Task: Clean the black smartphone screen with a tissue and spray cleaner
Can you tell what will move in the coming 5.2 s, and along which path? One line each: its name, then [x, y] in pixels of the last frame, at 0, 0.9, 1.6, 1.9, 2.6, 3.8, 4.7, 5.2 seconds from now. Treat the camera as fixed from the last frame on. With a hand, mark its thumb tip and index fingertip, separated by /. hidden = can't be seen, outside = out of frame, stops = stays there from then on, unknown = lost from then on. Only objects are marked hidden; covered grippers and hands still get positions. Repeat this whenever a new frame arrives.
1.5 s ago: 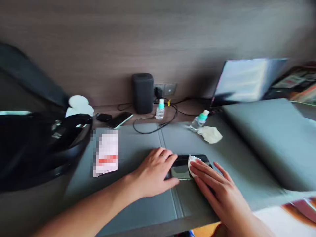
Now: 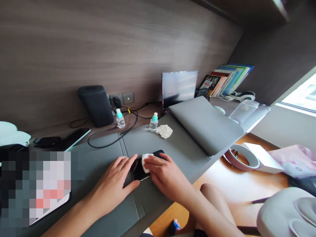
white wiping tissue: [147, 161] [145, 166] [152, 153] [139, 166] [158, 154] [144, 157] [165, 155] [144, 139]
right hand: [152, 173]/[142, 168] [147, 178]/[135, 172] [152, 161]/[145, 161] [139, 178]/[130, 179] [158, 161]/[152, 159] [143, 167]/[136, 167] [167, 161]/[161, 161] [145, 146]/[139, 138]

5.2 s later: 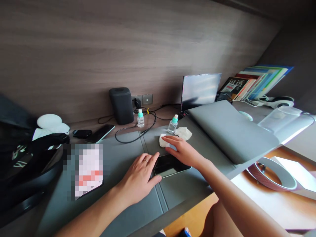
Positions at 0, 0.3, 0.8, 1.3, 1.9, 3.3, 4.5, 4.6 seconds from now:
left hand: [159, 174]/[160, 154] [159, 177]/[158, 149] [158, 176]/[159, 151] [156, 177]/[159, 150] [154, 175]/[156, 152] [145, 146]/[145, 150] [159, 172]/[162, 156] [159, 171]/[160, 154]
right hand: [167, 147]/[161, 139] [166, 162]/[160, 160] [149, 169]/[156, 164] [149, 172]/[155, 164] [148, 175]/[156, 163] [200, 155]/[193, 153] [171, 125]/[173, 111] [174, 125]/[177, 110]

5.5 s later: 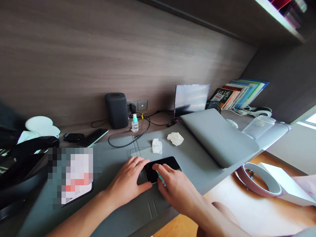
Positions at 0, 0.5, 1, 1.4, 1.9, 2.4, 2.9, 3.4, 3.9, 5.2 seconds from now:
white wiping tissue: [157, 146] [157, 146] [157, 146] [157, 146] [157, 146] [156, 145] [158, 139] [179, 157] [190, 166] [184, 156]
small clear spray bottle with teal cap: [162, 180] [164, 178] [186, 173] [192, 158] [175, 137] stops
right hand: [161, 179]/[152, 167] [163, 177]/[155, 169] [182, 171]/[177, 168] [186, 153]/[186, 136] [169, 134]/[171, 127] [161, 144]/[154, 136] [161, 137]/[157, 136] [183, 152]/[179, 151] [194, 161]/[188, 155] [187, 161]/[180, 158]

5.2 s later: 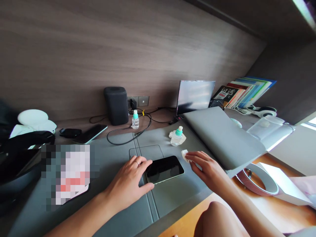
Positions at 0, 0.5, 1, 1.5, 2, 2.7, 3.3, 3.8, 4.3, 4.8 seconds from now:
white wiping tissue: [187, 156] [177, 152] [178, 153] [160, 168] [169, 167] [149, 171] [151, 171] [154, 171] [157, 171] [164, 167]
left hand: [148, 181]/[152, 163] [149, 182]/[153, 162] [149, 181]/[153, 162] [150, 184]/[150, 155] [151, 185]/[151, 156] [149, 186]/[151, 158] [147, 183]/[151, 162] [148, 180]/[152, 165] stops
right hand: [191, 161]/[182, 158] [182, 158]/[175, 161] [181, 159]/[176, 162] [167, 176]/[158, 177] [176, 175]/[167, 175] [152, 188]/[145, 180] [154, 190]/[146, 175] [158, 186]/[150, 173] [162, 186]/[153, 174] [174, 182]/[162, 171]

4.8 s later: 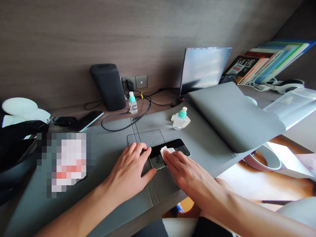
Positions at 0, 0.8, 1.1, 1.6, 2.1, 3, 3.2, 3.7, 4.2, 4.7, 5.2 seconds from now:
white wiping tissue: [166, 153] [175, 149] [178, 148] [182, 148] [184, 146] [191, 144] [207, 149] [207, 184] [183, 207] [169, 196] [172, 194]
left hand: [152, 165]/[152, 150] [152, 165]/[152, 149] [152, 166]/[152, 149] [152, 166]/[152, 149] [153, 167]/[152, 149] [153, 166]/[152, 150] [153, 166]/[153, 150] [155, 169]/[157, 149] [163, 208]/[173, 181] [160, 195]/[170, 184] [158, 191]/[170, 180]
right hand: [177, 167]/[163, 156] [185, 166]/[171, 153] [188, 165]/[173, 151] [192, 163]/[178, 150] [195, 163]/[179, 150] [204, 159]/[186, 148] [218, 160]/[205, 148] [221, 184]/[207, 174] [199, 206]/[189, 197] [177, 197]/[173, 193] [172, 193]/[169, 189]

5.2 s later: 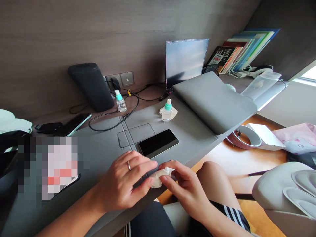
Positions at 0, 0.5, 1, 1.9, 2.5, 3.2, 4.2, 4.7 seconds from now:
white wiping tissue: [161, 176] [162, 144] [177, 138] [179, 139] [174, 138] [180, 133] [174, 134] [151, 146]
left hand: [149, 176]/[157, 164] [143, 157]/[145, 154] [144, 157]/[146, 152] [144, 157]/[146, 147] [147, 160]/[145, 144] [147, 160]/[145, 145] [147, 160]/[141, 140] [144, 162]/[138, 144]
right hand: [161, 176]/[159, 173] [159, 140]/[162, 144] [174, 133]/[171, 133] [176, 132]/[173, 133] [172, 132]/[169, 133] [178, 128]/[175, 128] [172, 128]/[171, 131] [150, 139]/[149, 142]

